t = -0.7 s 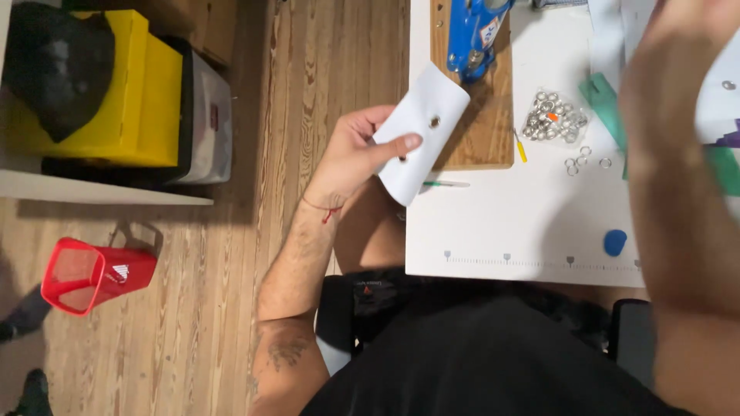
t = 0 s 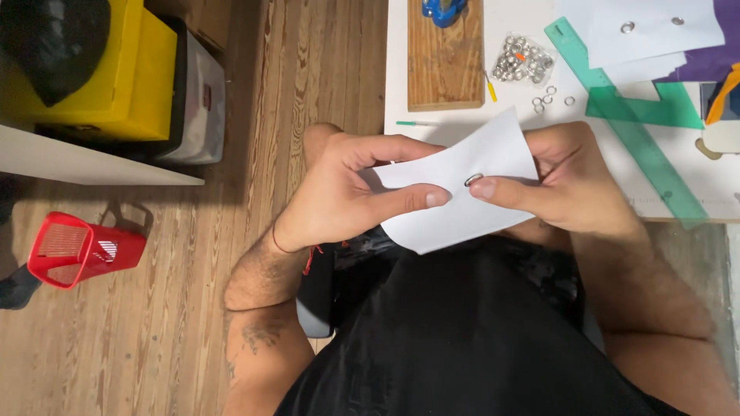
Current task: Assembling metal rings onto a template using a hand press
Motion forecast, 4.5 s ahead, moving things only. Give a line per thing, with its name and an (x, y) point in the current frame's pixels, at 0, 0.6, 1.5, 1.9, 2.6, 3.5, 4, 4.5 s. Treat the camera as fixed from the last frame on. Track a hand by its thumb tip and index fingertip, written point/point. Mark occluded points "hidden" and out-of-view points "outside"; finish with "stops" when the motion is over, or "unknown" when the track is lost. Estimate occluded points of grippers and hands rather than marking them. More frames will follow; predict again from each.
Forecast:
white fabric square with two eyelets: (460, 185) (470, 174) (474, 163) (481, 158) (505, 117) (701, 178) hidden hidden
white fabric square with two eyelets: (650, 18) (650, 18) (650, 18) (650, 18) (650, 18) outside (675, 147) (693, 100)
left hand: (443, 197)/(445, 157) (447, 179)/(437, 150) (420, 195)/(426, 193) (460, 153)/(455, 153) (454, 120)/(463, 130) (667, 20)/(663, 14) (646, 204)/(675, 195) (621, 134)/(604, 145)
right hand: (474, 187)/(468, 163) (518, 138)/(506, 143) (494, 141)/(490, 118) (504, 162)/(549, 96) (551, 121)/(533, 153) outside (736, 166)/(686, 148) (721, 113)/(715, 97)

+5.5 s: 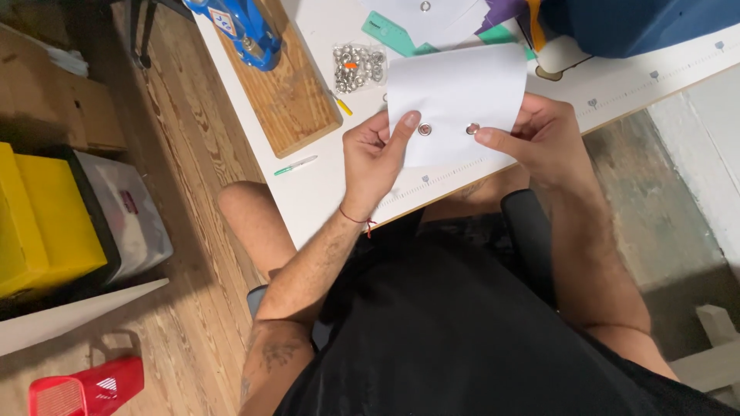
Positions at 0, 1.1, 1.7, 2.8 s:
white fabric square with two eyelets: (454, 104) (544, 97) hidden hidden
white fabric square with two eyelets: (428, 12) outside (538, 74) (526, 92)
left hand: (408, 119)/(410, 115) (451, 2)/(439, 2) (536, 140)/(541, 127) (319, 2)/(313, 11)
right hand: (467, 135)/(476, 113) (565, 108)/(578, 77) (609, 69)/(564, 82) (563, 76)/(571, 65)

